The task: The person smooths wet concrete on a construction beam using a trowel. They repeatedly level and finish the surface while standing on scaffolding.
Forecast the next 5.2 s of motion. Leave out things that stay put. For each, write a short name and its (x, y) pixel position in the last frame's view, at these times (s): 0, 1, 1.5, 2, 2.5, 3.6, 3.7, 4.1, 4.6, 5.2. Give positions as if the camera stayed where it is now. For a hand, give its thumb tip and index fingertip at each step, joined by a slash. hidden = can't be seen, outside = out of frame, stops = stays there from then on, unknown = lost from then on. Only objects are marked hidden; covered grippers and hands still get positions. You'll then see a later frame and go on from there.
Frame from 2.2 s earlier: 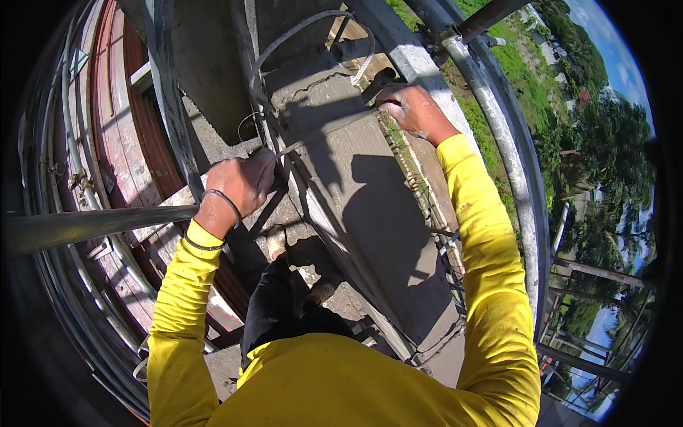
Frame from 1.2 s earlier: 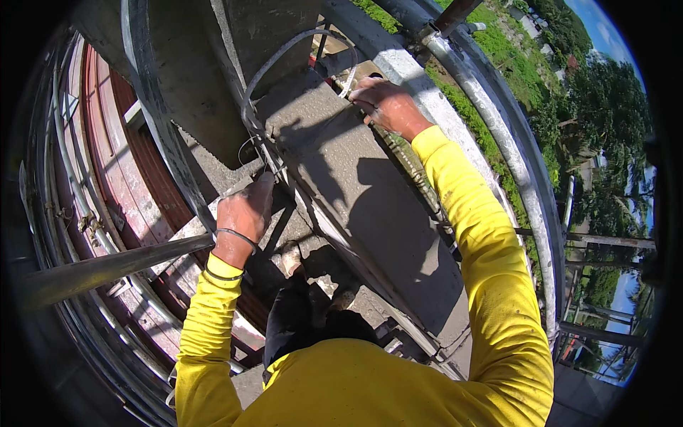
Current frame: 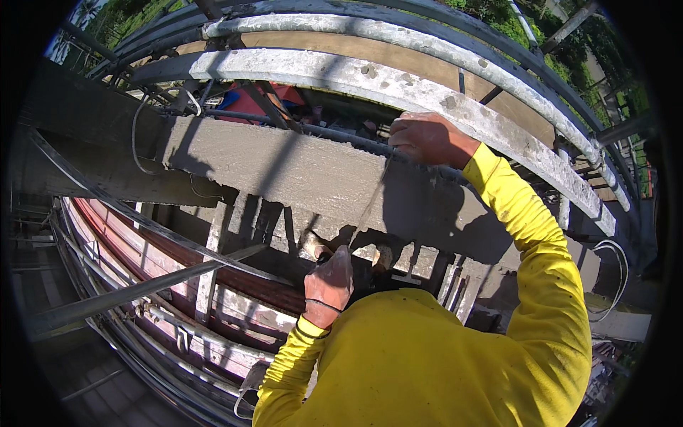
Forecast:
thin flat metal screed strip: (370, 203) (292, 188) (212, 224) (200, 206) (266, 319) (333, 377) stops
pointed trowel with orange handle: hidden hidden hidden hidden hidden (403, 382) (401, 389) (390, 390) (261, 239) (208, 183)
left hand: (347, 268)/(344, 249) (288, 240)/(292, 236) (266, 234)/(270, 226) (250, 207)/(251, 204) (304, 316)/(301, 314) (424, 368)/(427, 372) (418, 374)/(421, 372) (403, 382)/(411, 378) (300, 254)/(297, 255) (238, 190)/(233, 194)
right hand: (402, 147)/(397, 142) (515, 165)/(514, 156) (499, 97)/(502, 87) (503, 94)/(510, 90) (487, 80)/(492, 74) (452, 60)/(453, 54) (458, 62)/(458, 56) (479, 82)/(482, 72) (480, 87)/(483, 79) (492, 93)/(495, 87)

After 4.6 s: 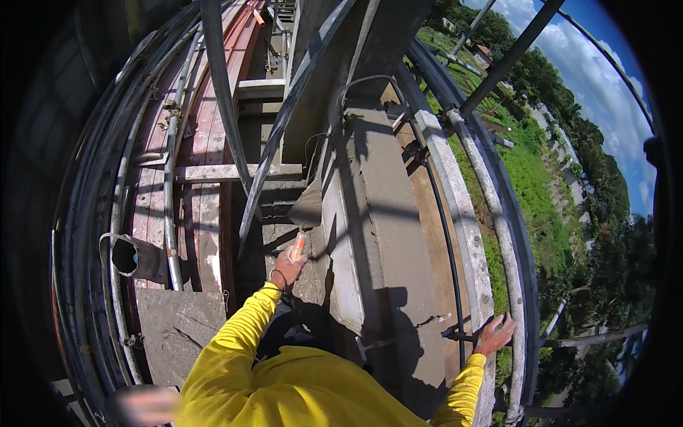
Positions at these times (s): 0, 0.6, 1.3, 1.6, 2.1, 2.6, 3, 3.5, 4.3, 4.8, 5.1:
pointed trowel with orange handle: (305, 217) (334, 153) (340, 186) (342, 210) (349, 254) (358, 301) (308, 312) (185, 372) (327, 178) (336, 163) (346, 194)
left hand: (306, 257)/(302, 255) (337, 182)/(330, 178) (343, 222)/(336, 218) (345, 250)/(341, 241) (352, 296)/(346, 284) (357, 341)/(355, 329) (302, 353)/(300, 351) (211, 393)/(201, 392) (332, 213)/(325, 211) (341, 190)/(336, 188) (348, 230)/(343, 226)
right hand: (502, 316)/(508, 315) (503, 325)/(507, 325) (501, 319)/(505, 318) (499, 316)/(503, 315) (499, 313)/(502, 310) (500, 313)/(504, 310) (505, 312)/(509, 310) (510, 301)/(514, 301) (503, 314)/(505, 315) stops

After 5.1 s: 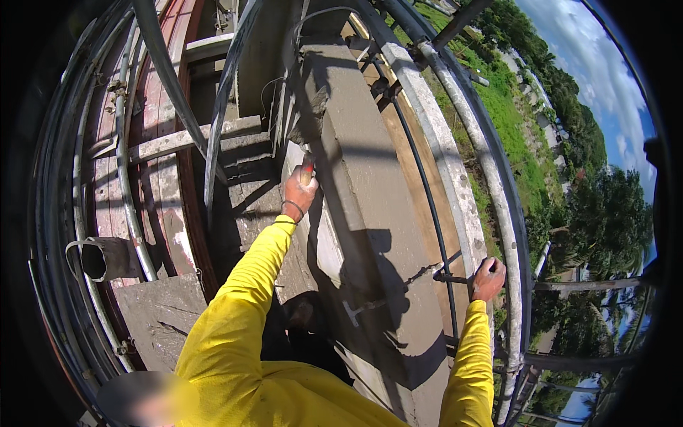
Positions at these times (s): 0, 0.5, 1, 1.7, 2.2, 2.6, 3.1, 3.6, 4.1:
pointed trowel with orange handle: (307, 139) (338, 212) (247, 297) (149, 329) (438, 286) (423, 394) outside (392, 397) (379, 356)
left hand: (315, 178)/(308, 175) (338, 259)/(330, 245) (257, 344)/(251, 343) (187, 369)/(181, 364) (374, 331)/(413, 290) (377, 374)/(426, 364) (368, 308)/(374, 303) (394, 302)/(400, 297) (372, 221)/(378, 225)
right hand: (492, 259)/(495, 260) (494, 256)/(495, 256) (495, 251)/(498, 250) (523, 283)/(529, 275) (402, 366)/(407, 355) (393, 386)/(397, 374) (385, 417)/(378, 417) (379, 380)/(373, 384) (361, 332)/(355, 340)

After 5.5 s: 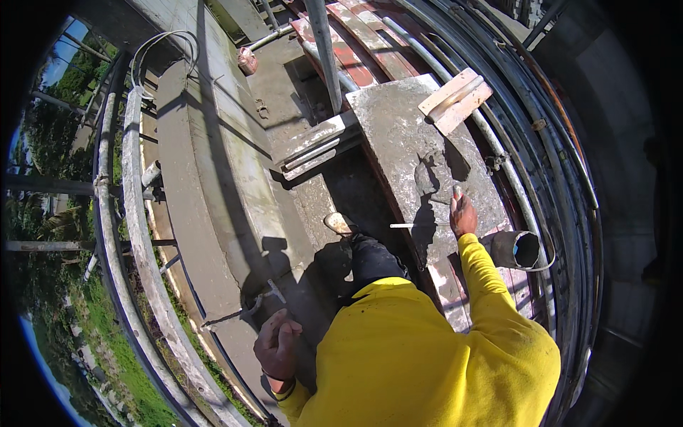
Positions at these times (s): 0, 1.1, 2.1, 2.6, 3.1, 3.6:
pointed trowel with orange handle: (457, 169) (242, 238) (231, 142) (419, 139) (424, 152) (417, 137)
left hand: (285, 326)/(283, 313) (286, 358)/(282, 350) (272, 335)/(268, 329) (264, 315)/(263, 305) (267, 311)/(270, 300) (282, 298)/(283, 295)
right hand: (454, 202)/(463, 197) (301, 210)/(293, 206) (296, 130)/(294, 132) (419, 178)/(429, 170) (411, 178)/(415, 175) (399, 149)/(394, 149)

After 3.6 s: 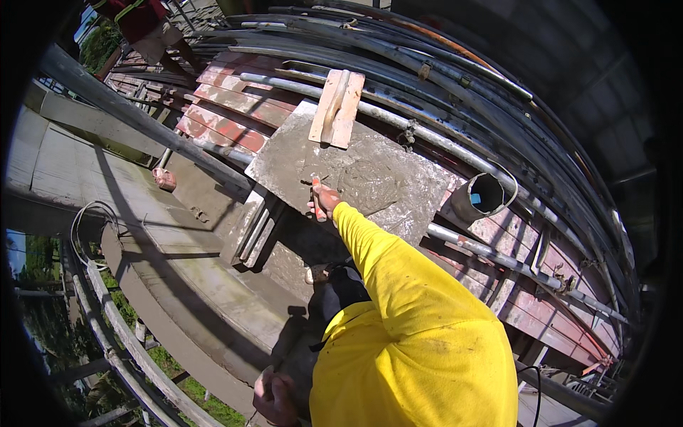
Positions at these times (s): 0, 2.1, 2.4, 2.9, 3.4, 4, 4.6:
thin flat metal screed strip: hidden (418, 133) (401, 171) (251, 278) (160, 324) (108, 252) (110, 246)
pointed trowel with orange handle: (315, 174) (308, 191) stops
left hand: (279, 380)/(282, 375) (299, 379)/(294, 374) (283, 381)/(288, 378) (256, 365)/(246, 354) (176, 358)/(169, 350) (116, 283)/(115, 284) (113, 270)/(113, 269)
right hand: (315, 187)/(313, 189) (417, 176)/(421, 175) (415, 188)/(420, 186) (299, 260)/(304, 272) (200, 275)/(210, 273) (123, 223)/(124, 220) (123, 221)/(126, 216)

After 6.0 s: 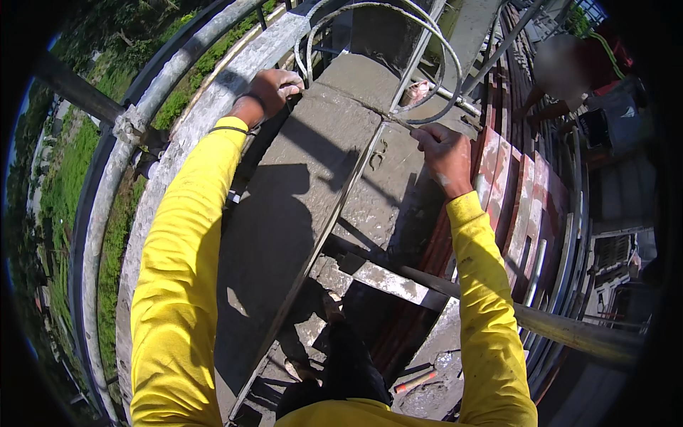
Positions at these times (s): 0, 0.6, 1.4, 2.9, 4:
thin flat metal screed strip: (361, 105) (361, 107) (354, 125) (322, 193) (304, 234)
left hand: (297, 88)/(298, 87) (303, 87)/(304, 84) (295, 101)/(297, 96) (256, 167)/(257, 158) (232, 201)/(228, 198)
right hand: (419, 131)/(421, 133) (418, 143)/(418, 142) (412, 162)/(412, 162) (392, 221)/(392, 219) (378, 257)/(377, 256)

